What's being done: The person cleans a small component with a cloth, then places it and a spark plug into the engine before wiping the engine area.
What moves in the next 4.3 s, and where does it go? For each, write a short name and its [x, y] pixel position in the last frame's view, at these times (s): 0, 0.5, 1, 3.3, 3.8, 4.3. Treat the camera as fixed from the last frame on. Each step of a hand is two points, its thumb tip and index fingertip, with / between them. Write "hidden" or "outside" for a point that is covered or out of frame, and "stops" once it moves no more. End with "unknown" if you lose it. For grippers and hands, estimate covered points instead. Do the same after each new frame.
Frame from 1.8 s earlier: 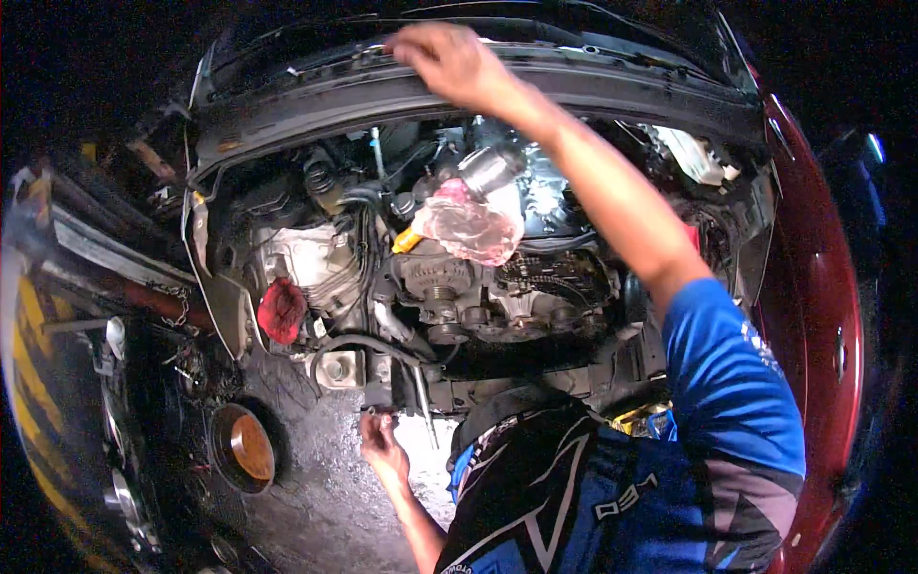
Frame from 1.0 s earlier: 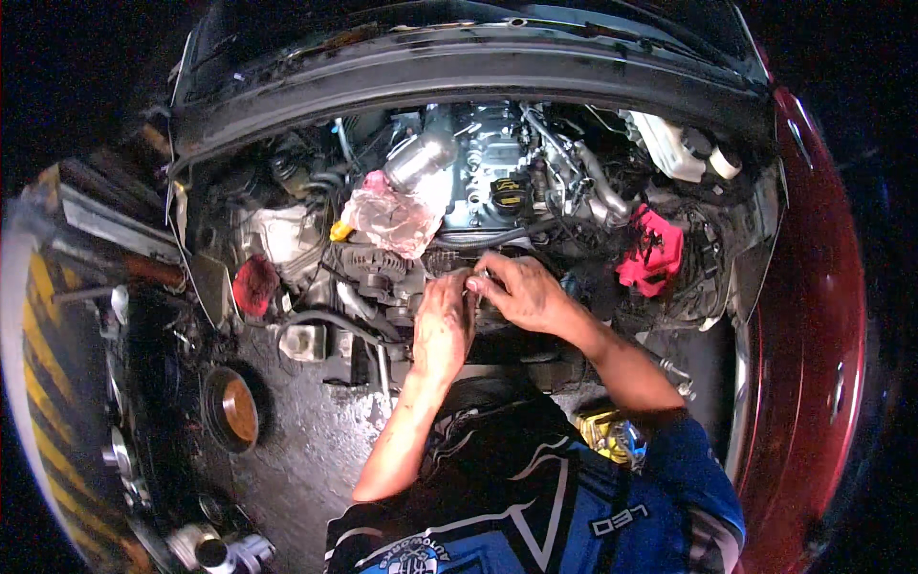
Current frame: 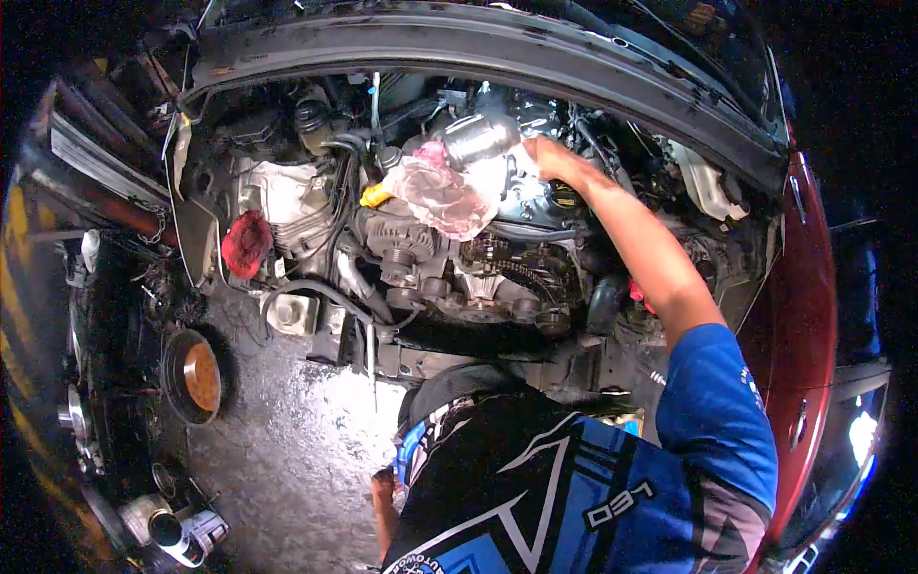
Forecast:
left hand: [390, 463]/[394, 466] [365, 433]/[369, 435] [377, 446]/[383, 447] unknown

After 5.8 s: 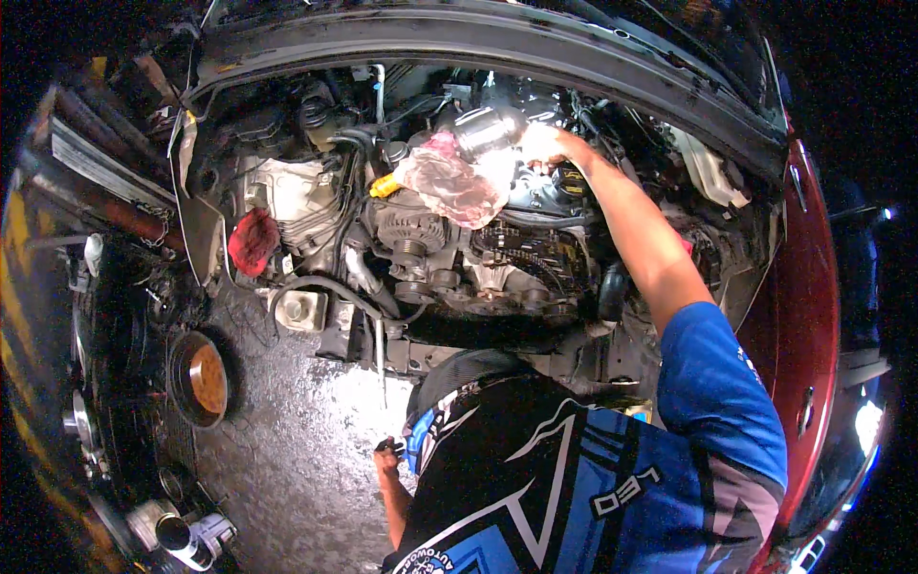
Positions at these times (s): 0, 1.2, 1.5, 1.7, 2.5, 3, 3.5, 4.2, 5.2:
slim metal spark plug: hidden hidden hidden hidden hidden [562, 143] [671, 242] hidden hidden
left hand: [392, 435]/[393, 435] [390, 426]/[397, 428] [388, 432]/[395, 434] [389, 435]/[396, 437] [392, 432]/[394, 432] [391, 433]/[395, 431] [381, 408]/[387, 412] [391, 426]/[400, 431] [402, 451]/[404, 447]
right hand: [521, 152]/[516, 152] [538, 152]/[540, 146] [529, 156]/[532, 153] [526, 149]/[527, 150] [525, 150]/[522, 156] [570, 151]/[574, 157] [676, 242]/[678, 245] [668, 253]/[674, 257] [527, 173]/[546, 167]

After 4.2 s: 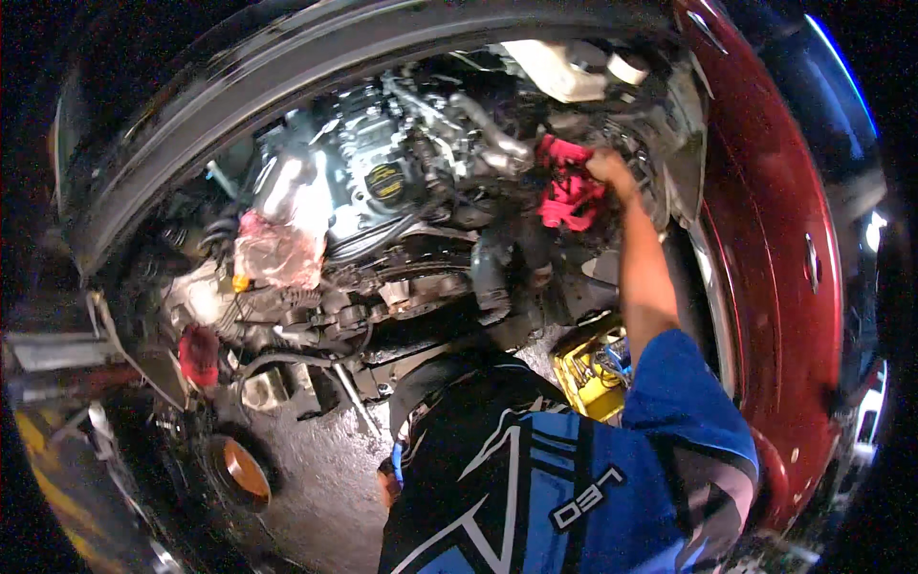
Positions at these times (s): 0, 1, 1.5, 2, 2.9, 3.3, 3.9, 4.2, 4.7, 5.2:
left hand: [388, 452]/[398, 452] [409, 468]/[412, 462] [385, 455]/[390, 450] [396, 460]/[400, 455] stops
right hand: [581, 165]/[590, 166] [346, 195]/[364, 174] [347, 198]/[370, 168] [347, 214]/[365, 195] [361, 190]/[361, 184] [354, 203]/[351, 192] [350, 201]/[357, 188] [356, 195]/[363, 185] [347, 205]/[358, 189] [346, 203]/[357, 191]

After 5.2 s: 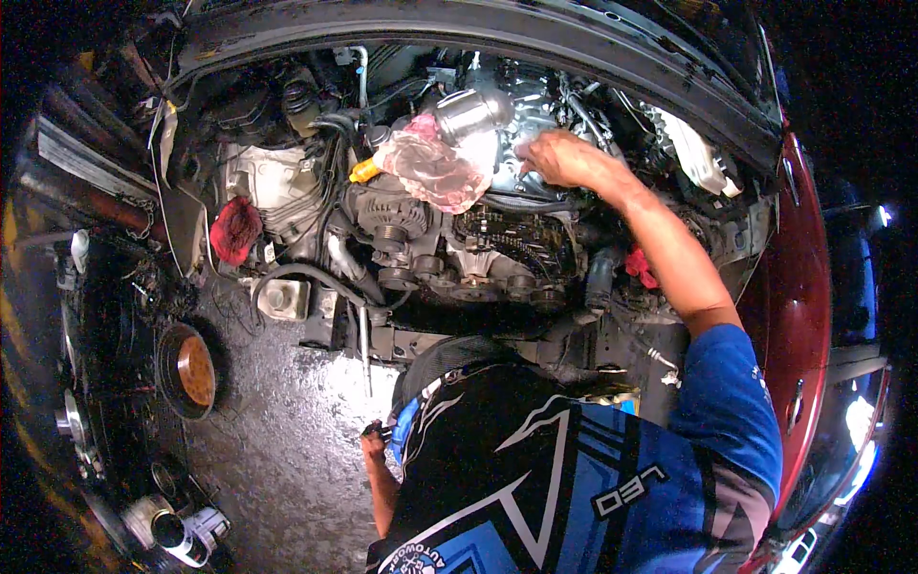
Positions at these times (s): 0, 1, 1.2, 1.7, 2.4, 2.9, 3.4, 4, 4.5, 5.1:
deep metal socket: hidden [527, 153] [557, 153] [646, 301] [621, 295] [618, 298] [615, 300] stops
left hand: [375, 425]/[380, 417] [360, 391]/[362, 392] [404, 297]/[399, 284] [496, 178]/[490, 176] [500, 182]/[480, 175] [504, 179]/[485, 177] [516, 179]/[485, 175] [496, 174]/[481, 175] [515, 174]/[483, 173] [507, 174]/[476, 170]
right hand: [520, 161]/[529, 159] [532, 158]/[531, 151] [569, 161]/[563, 152] [657, 303]/[650, 295] [633, 297]/[626, 289] [629, 300]/[622, 292] [626, 301]/[619, 294] stops

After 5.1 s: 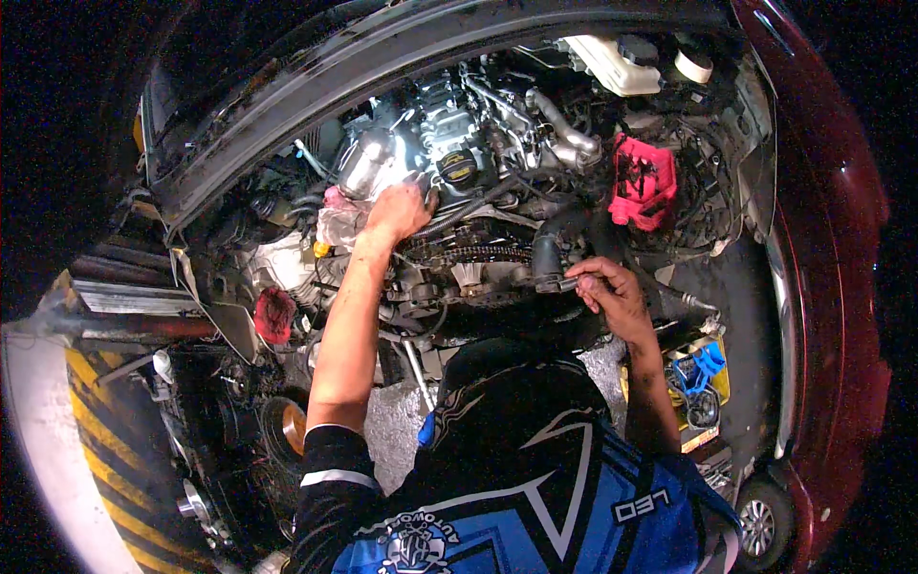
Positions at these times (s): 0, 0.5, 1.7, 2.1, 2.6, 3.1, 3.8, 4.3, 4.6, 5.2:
deep metal socket: [568, 283] [563, 286] [543, 271] [416, 273] [346, 327] [343, 327] [343, 326] [345, 332] [355, 314] [343, 331]
slim metal spark plug: hidden hidden [411, 226] [370, 300] [334, 361] [333, 357] [334, 356] [338, 355] [346, 350] [336, 356]
left hand: [434, 191]/[412, 199] [434, 192]/[414, 204] [402, 220]/[410, 230] [370, 311]/[363, 307] [338, 370]/[326, 366] [334, 372]/[333, 364] [341, 371]/[329, 367] [344, 370]/[330, 366] [351, 367]/[340, 363] [343, 369]/[346, 362]
right hand: [582, 279]/[571, 275] [577, 281]/[565, 279] [556, 275]/[540, 261] [406, 294]/[404, 292] [342, 349]/[341, 347] [339, 347]/[332, 343] [341, 346]/[331, 341] [341, 354]/[338, 350] [348, 335]/[350, 342] [337, 349]/[339, 354]

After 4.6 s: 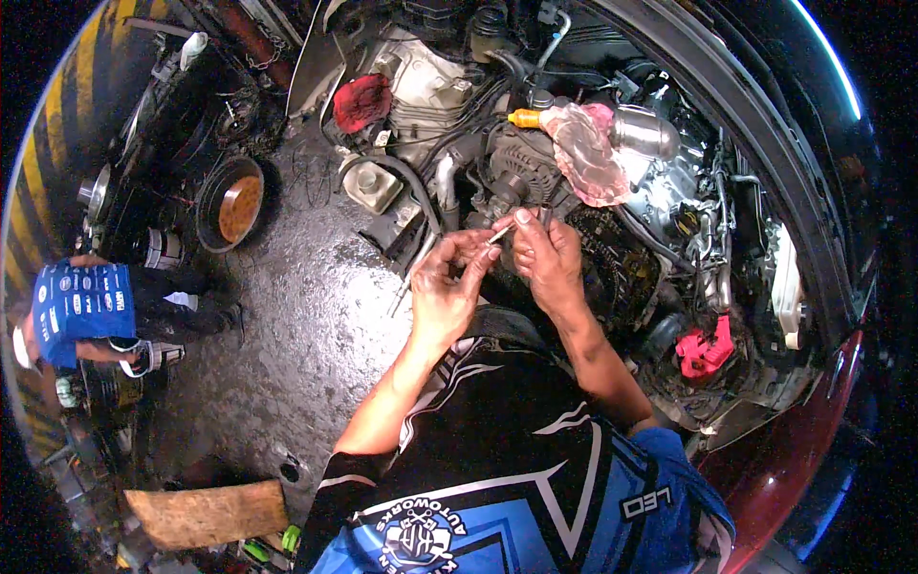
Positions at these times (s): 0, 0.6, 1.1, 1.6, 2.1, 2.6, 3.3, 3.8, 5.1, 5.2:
deep metal socket: [544, 218] [532, 223] [536, 223] [535, 226] [539, 231] [557, 241] [729, 360] [731, 345] [653, 208] [649, 209]
slim metal spark plug: [499, 234] [492, 230] [497, 227] [500, 226] [504, 230] [521, 249] hidden hidden hidden hidden
left hand: [493, 254]/[484, 237] [488, 249]/[487, 243] [476, 235]/[497, 242] [482, 239]/[496, 239] [497, 250]/[488, 242] [515, 261]/[512, 254] [554, 317]/[538, 312] [526, 317]/[516, 311] [534, 264]/[527, 258] [589, 236]/[594, 220]
right hand: [515, 224]/[502, 227] [505, 228]/[493, 231] [510, 226]/[498, 233] [509, 231]/[501, 234] [509, 235]/[499, 231] [537, 244]/[527, 252] [726, 355]/[724, 354] [727, 345]/[725, 338] [647, 210]/[657, 208] [658, 217]/[664, 216]

